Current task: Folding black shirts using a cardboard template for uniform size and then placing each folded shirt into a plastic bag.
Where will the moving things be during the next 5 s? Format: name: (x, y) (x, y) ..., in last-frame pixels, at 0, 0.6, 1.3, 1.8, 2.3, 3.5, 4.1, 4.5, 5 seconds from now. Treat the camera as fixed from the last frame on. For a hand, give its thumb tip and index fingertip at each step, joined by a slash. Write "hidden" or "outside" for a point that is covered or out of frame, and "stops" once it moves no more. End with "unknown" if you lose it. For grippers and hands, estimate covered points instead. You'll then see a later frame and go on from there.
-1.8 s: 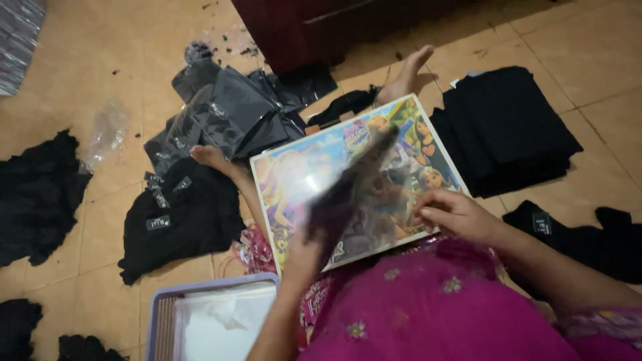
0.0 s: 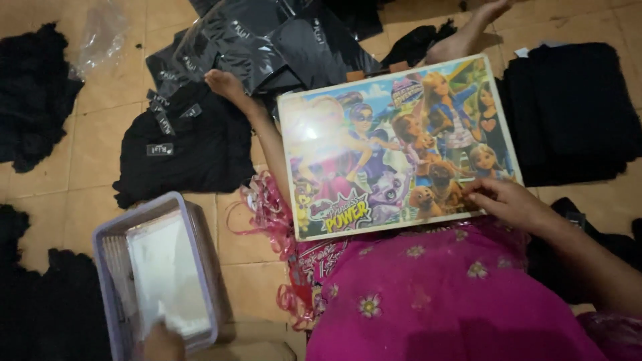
purple basket of plastic bags: hidden (167, 281) (215, 269) (218, 259) stops
folded black shirt: (572, 102) (572, 102) (572, 102) (572, 102) (572, 102) (561, 101) (564, 99) (559, 96) (585, 77)
clear plastic bag: hidden hidden (225, 263) (226, 262) (201, 205) (361, 113) (355, 112) (360, 121) (350, 134)
right hand: (474, 198)/(465, 196) (470, 198)/(463, 195) (466, 193)/(460, 189) (469, 189)/(462, 186) (618, 142)/(621, 134) outside (615, 140)/(610, 137) (612, 112)/(607, 109) outside

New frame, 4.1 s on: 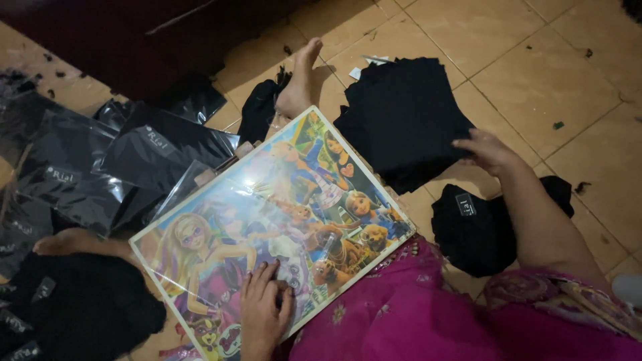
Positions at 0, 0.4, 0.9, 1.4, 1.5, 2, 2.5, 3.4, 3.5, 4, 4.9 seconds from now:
folded black shirt: (409, 112) (405, 110) (405, 109) (289, 252) (286, 251) (300, 239) (339, 232) (348, 249) (339, 244) (331, 224) (301, 240)
clear plastic bag: (221, 231) (231, 236) (224, 259) (171, 254) (171, 254) (171, 254) (205, 265) (188, 286) (204, 278) (248, 211) (249, 218)
left hand: (290, 291)/(285, 289) (290, 295)/(282, 283) (280, 313)/(273, 294) (256, 325)/(244, 301) (266, 315)/(242, 298) (296, 286)/(280, 259) (283, 286)/(270, 277) (257, 285)/(254, 286) (264, 281)/(260, 282) (249, 292)/(250, 285) (270, 299)/(276, 295)
right hand: (458, 139)/(455, 135) (446, 116)/(442, 112) (459, 130)/(455, 108) (320, 240)/(318, 215) (314, 246)/(306, 223) (313, 247)/(302, 229) (355, 238)/(344, 224) (355, 242)/(338, 235) (349, 241)/(334, 230) (343, 225)/(340, 218) (328, 232)/(319, 217)

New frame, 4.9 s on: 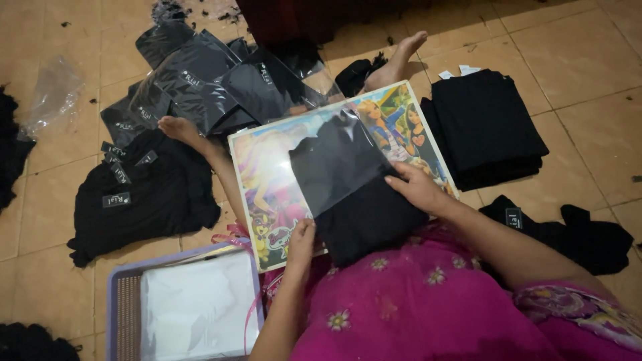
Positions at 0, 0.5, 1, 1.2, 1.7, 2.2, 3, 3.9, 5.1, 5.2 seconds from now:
folded black shirt: (354, 189) (351, 196) (346, 198) (346, 198) (327, 151) (329, 163) (309, 140) (308, 139) (323, 147) (333, 151)
clear plastic bag: (326, 145) (330, 149) (325, 157) (325, 157) (325, 148) (329, 163) (309, 143) (308, 142) (323, 149) (333, 152)
left hand: (314, 224)/(318, 225) (318, 229)/(313, 221) (306, 240)/(310, 239) (309, 240)/(310, 244) (298, 218)/(305, 220) (312, 243)/(302, 231) (327, 220)/(332, 207) (327, 225)/(332, 206) (327, 232)/(331, 215) (326, 238)/(330, 219)
right hand: (388, 181)/(383, 168) (398, 185)/(397, 183) (399, 192)/(397, 194) (397, 198)/(396, 200) (384, 180)/(380, 183) (403, 182)/(397, 173) (350, 223)/(352, 221) (391, 233)/(383, 220) (431, 246)/(429, 233) (469, 261)/(471, 252)

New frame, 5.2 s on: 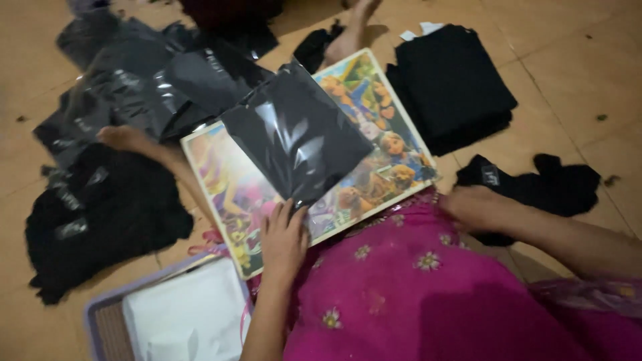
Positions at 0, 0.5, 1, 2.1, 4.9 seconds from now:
folded black shirt: (297, 135) (308, 150) (312, 160) (315, 163) (158, 72)
clear plastic bag: (297, 137) (308, 152) (312, 160) (315, 163) (158, 72)
folded black shirt: (454, 78) (454, 78) (454, 78) (454, 78) (465, 68)
left hand: (304, 228)/(305, 208) (310, 254)/(310, 226) (300, 237)/(300, 232) (323, 243)/(300, 213) unknown
right hand: (453, 226)/(453, 217) (408, 204)/(385, 192) (394, 190)/(390, 189) (381, 178)/(384, 177) (502, 74)/(510, 74)

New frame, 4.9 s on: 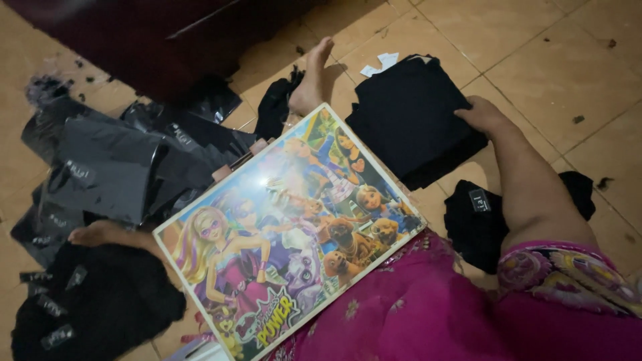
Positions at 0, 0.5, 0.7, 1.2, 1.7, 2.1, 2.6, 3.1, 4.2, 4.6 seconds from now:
folded black shirt: (416, 112) (427, 113) (439, 113) (378, 131) (290, 267) (295, 273) (315, 245) (377, 257) (349, 276) (334, 251)
clear plastic bag: hidden hidden hidden (120, 351) (195, 286) (195, 286) (210, 286) (206, 280) (203, 285) (226, 258)
right hand: (454, 112)/(462, 107) (486, 122)/(478, 110) (500, 127)/(492, 111) (450, 144)/(436, 117) (342, 232)/(337, 209) (333, 248)/(324, 230) (339, 231)/(327, 213) (406, 233)/(386, 219) (365, 244)/(348, 237) (351, 229)/(337, 218)

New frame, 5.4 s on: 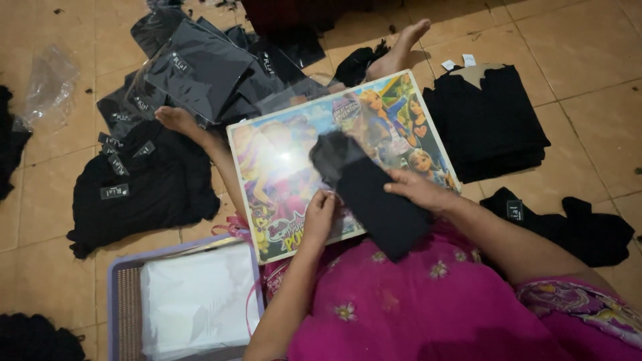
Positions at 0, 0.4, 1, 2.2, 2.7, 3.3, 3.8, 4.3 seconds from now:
folded black shirt: (371, 193) (371, 186) (355, 186) (353, 191) (356, 192) (346, 198) (346, 202) (337, 184)
clear plastic bag: (316, 135) (310, 137) (310, 140) (322, 140) (325, 136) (329, 148) (336, 165) (341, 175)
left hand: (334, 198)/(338, 198) (337, 209)/(339, 210) (332, 211)/(334, 211) (326, 223)/(327, 212) (341, 221)/(330, 210) (317, 226)/(311, 219) (303, 239)/(306, 236) (297, 230)/(305, 236)
right hand: (385, 185)/(381, 182) (387, 183)/(382, 177) (376, 182)/(369, 171) (322, 186)/(309, 162) (354, 213)/(346, 189) (394, 184)/(392, 185) (400, 209)/(395, 211) (396, 200)/(398, 203)

